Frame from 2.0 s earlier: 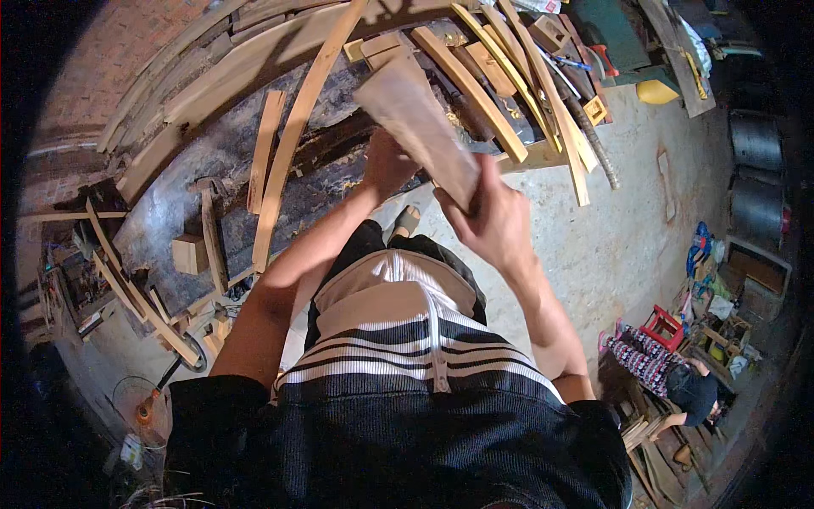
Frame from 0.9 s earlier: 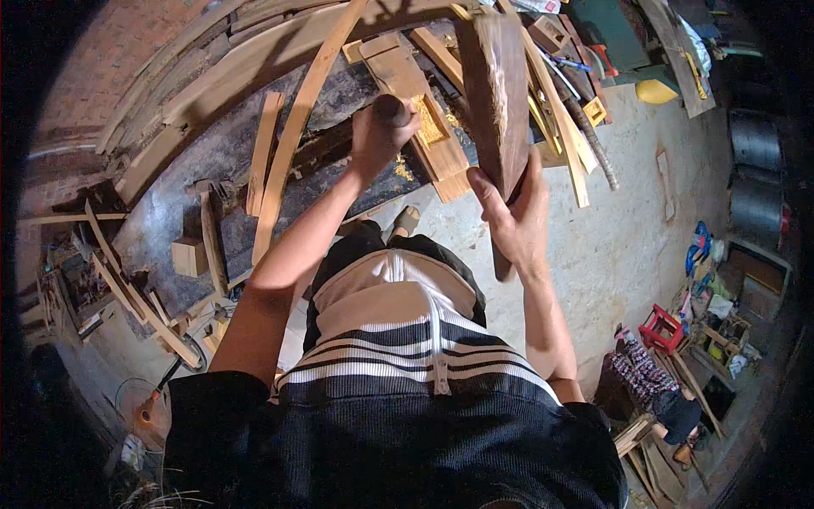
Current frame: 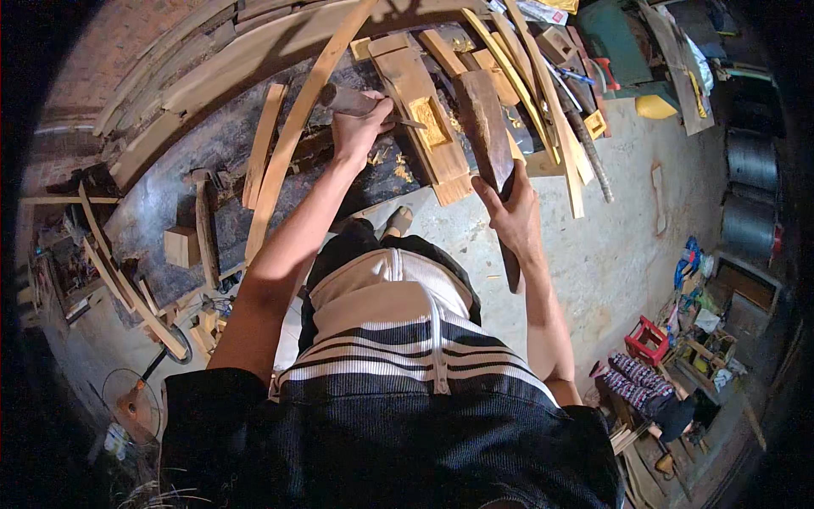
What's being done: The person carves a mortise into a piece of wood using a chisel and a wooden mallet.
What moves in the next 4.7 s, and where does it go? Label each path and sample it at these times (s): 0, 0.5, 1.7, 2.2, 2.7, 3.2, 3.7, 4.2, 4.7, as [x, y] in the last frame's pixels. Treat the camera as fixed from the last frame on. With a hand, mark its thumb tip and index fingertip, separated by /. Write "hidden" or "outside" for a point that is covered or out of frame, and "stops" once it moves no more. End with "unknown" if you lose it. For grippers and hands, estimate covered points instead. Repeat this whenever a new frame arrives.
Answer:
wooden club mallet: [491, 146] [435, 114] [494, 141] [425, 144] [495, 193] [491, 184] [524, 197] [534, 182] [576, 216]
wood-handled chisel: [369, 109] [394, 138] [400, 127] [386, 145] [356, 136] [401, 145] [482, 145] [489, 163] [489, 169]
left hand: [392, 100]/[389, 101] [416, 130]/[415, 124] [425, 138]/[420, 135] [416, 145]/[410, 130] [371, 124]/[367, 124] [425, 159]/[421, 144] [510, 141]/[498, 141] [517, 178]/[511, 167] [509, 182]/[506, 168]
right hand: [474, 182]/[502, 169] [447, 185]/[485, 152] [476, 209]/[512, 183] [441, 201]/[473, 163] [482, 214]/[499, 216] [482, 217]/[500, 215] [511, 210]/[520, 210] [518, 224]/[545, 206] [510, 234]/[535, 224]

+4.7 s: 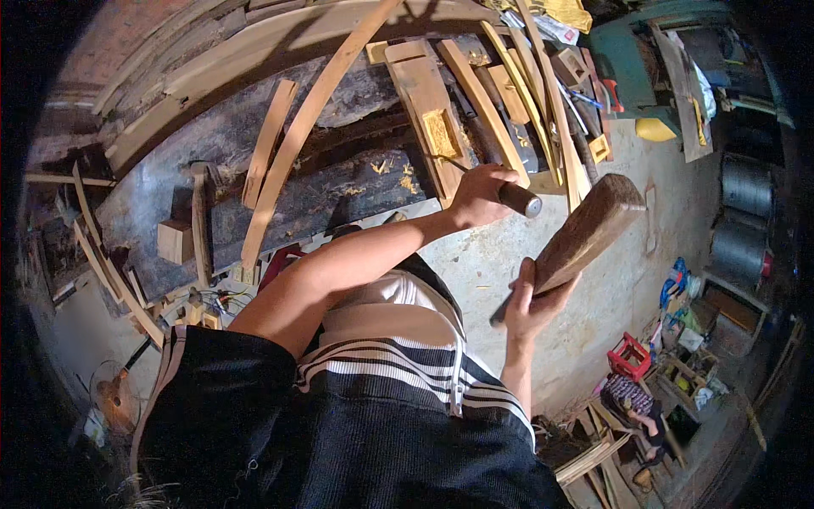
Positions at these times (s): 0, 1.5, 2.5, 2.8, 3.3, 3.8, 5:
wooden club mallet: [579, 242] [559, 241] [582, 230] [579, 242] [538, 221] [552, 220] [556, 225]
wood-handled chisel: [496, 188] [501, 190] [499, 190] [503, 194] [496, 174] [485, 141] [472, 120]
left hand: [515, 202]/[513, 188] [522, 208]/[523, 197] [513, 207]/[522, 195] [513, 207]/[515, 198] [514, 184]/[511, 176] [504, 156]/[498, 150] [495, 135]/[487, 129]
right hand: [515, 255]/[538, 246] [522, 261]/[547, 249] [536, 255]/[557, 243] [534, 256]/[556, 245] [511, 253]/[533, 241] [522, 246]/[540, 238] [524, 247]/[540, 237]

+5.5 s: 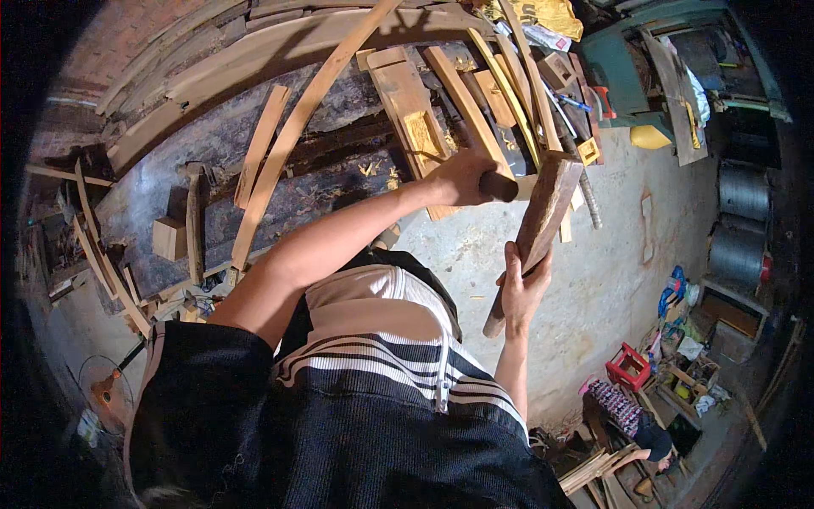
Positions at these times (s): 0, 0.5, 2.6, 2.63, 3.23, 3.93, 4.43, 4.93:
wooden club mallet: [543, 219] [564, 227] [533, 221] [534, 221] [564, 229] [536, 219] [537, 208] [570, 230]
wood-handled chisel: [481, 181] [482, 184] [474, 135] [477, 139] [492, 180] [456, 114] [493, 190] [491, 189]
left hand: [492, 194]/[491, 182] [495, 196]/[492, 188] [494, 144]/[491, 138] [497, 151]/[494, 144] [512, 196]/[509, 185] [482, 123]/[476, 120] [505, 207]/[505, 197] [505, 207]/[514, 193]

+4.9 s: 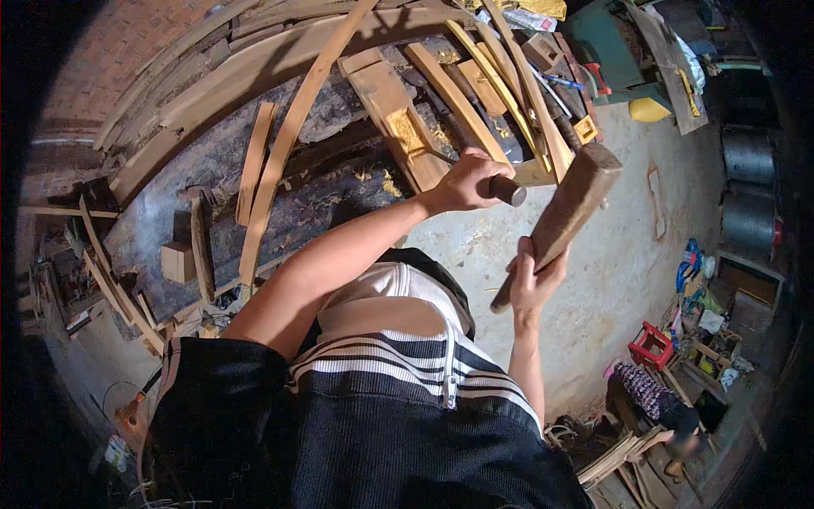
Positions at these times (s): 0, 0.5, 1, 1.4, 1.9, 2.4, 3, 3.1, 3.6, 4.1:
wooden club mallet: [567, 213] [524, 204] [540, 196] [572, 208] [523, 190] [533, 192] [518, 196] [528, 202] [533, 194] [570, 205]
wood-handled chisel: [483, 181] [414, 93] [465, 156] [480, 171] [413, 97] [452, 138] [472, 174] [461, 151] [455, 128] [484, 174]
left hand: [499, 197]/[506, 182] [448, 97]/[439, 102] [492, 168]/[492, 157] [501, 184]/[505, 175] [447, 98]/[437, 100] [480, 146]/[474, 139] [487, 181]/[486, 173] [482, 158]/[482, 148] [479, 133]/[473, 130] [503, 185]/[500, 175]
right hand: [512, 235]/[528, 228] [500, 235]/[518, 235] [507, 230]/[527, 224] [517, 230]/[534, 219] [499, 226]/[516, 219] [504, 225]/[521, 219] [496, 231]/[516, 224] [500, 234]/[520, 223] [504, 226]/[524, 219] [520, 225]/[535, 217]

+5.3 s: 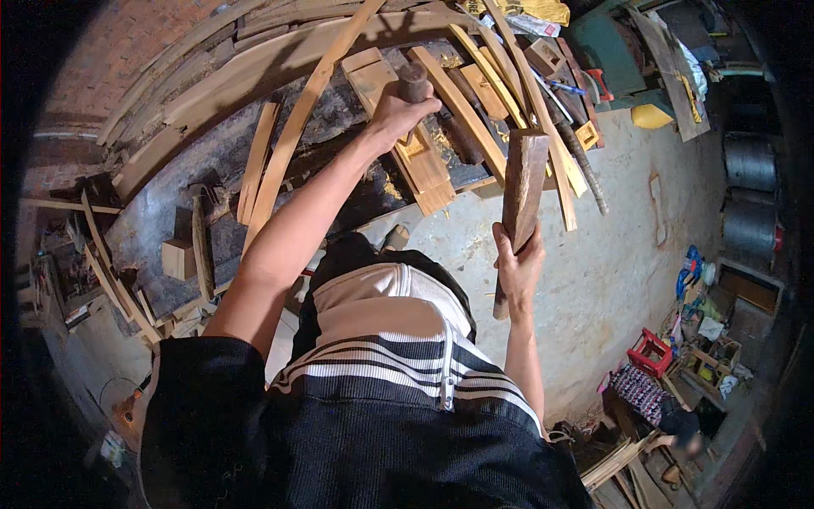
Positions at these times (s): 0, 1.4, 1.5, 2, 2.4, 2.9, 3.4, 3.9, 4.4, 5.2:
wooden club mallet: [521, 197] [527, 189] [554, 187] [488, 178] [514, 186] [530, 175] [527, 181] [527, 179] [550, 180] [515, 187]
wood-handled chisel: [410, 97] [434, 130] [441, 142] [444, 161] [415, 104] [457, 164] [461, 165] [463, 168] [461, 167] [423, 108]
left hand: [440, 104]/[428, 101] [453, 142]/[455, 133] [463, 152]/[459, 144] [464, 172]/[470, 154] [443, 110]/[439, 102] [478, 180]/[477, 170] [481, 178]/[479, 168] [480, 174]/[477, 168] [479, 172]/[476, 167] [451, 119]/[444, 112]
right hand: [496, 227]/[512, 224] [494, 226]/[515, 218] [497, 225]/[523, 211] [473, 220]/[498, 211] [487, 220]/[505, 224] [489, 217]/[516, 215] [491, 218]/[513, 214] [489, 215]/[512, 209] [505, 215]/[528, 200] [486, 224]/[505, 226]

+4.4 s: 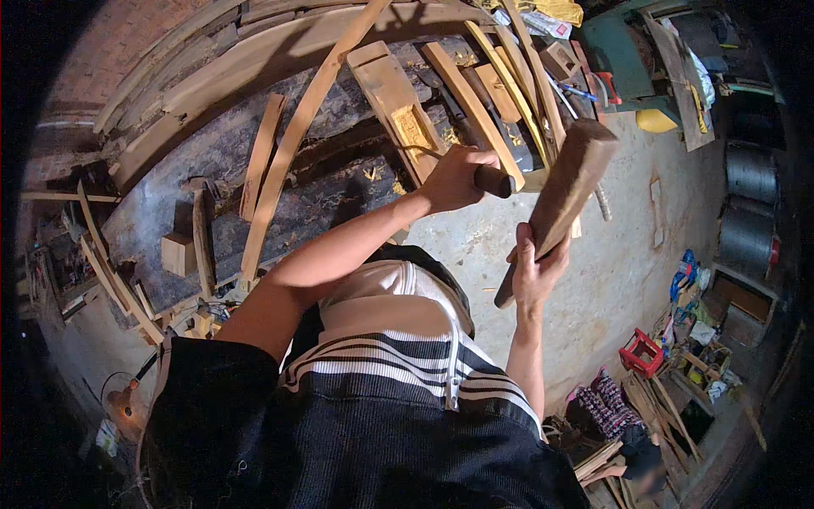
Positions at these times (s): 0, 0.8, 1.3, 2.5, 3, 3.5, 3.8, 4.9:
wooden club mallet: [563, 195] [528, 198] [571, 205] [541, 206] [553, 201] [533, 198] [527, 197] [562, 209]
wood-handled chisel: [474, 174] [439, 111] [456, 145] [434, 96] [471, 138] [487, 177] [483, 176] [464, 137]
left hand: [492, 180]/[490, 176] [466, 124]/[460, 116] [484, 155]/[483, 148] [461, 107]/[453, 102] [498, 149]/[493, 143] [503, 190]/[505, 183] [496, 186]/[498, 182] [489, 150]/[489, 142]
right hand: [518, 228]/[540, 212] [497, 234]/[516, 236] [525, 238]/[548, 226] [507, 233]/[520, 227] [510, 234]/[529, 227] [517, 235]/[536, 224] [505, 233]/[522, 227] [521, 239]/[536, 228]

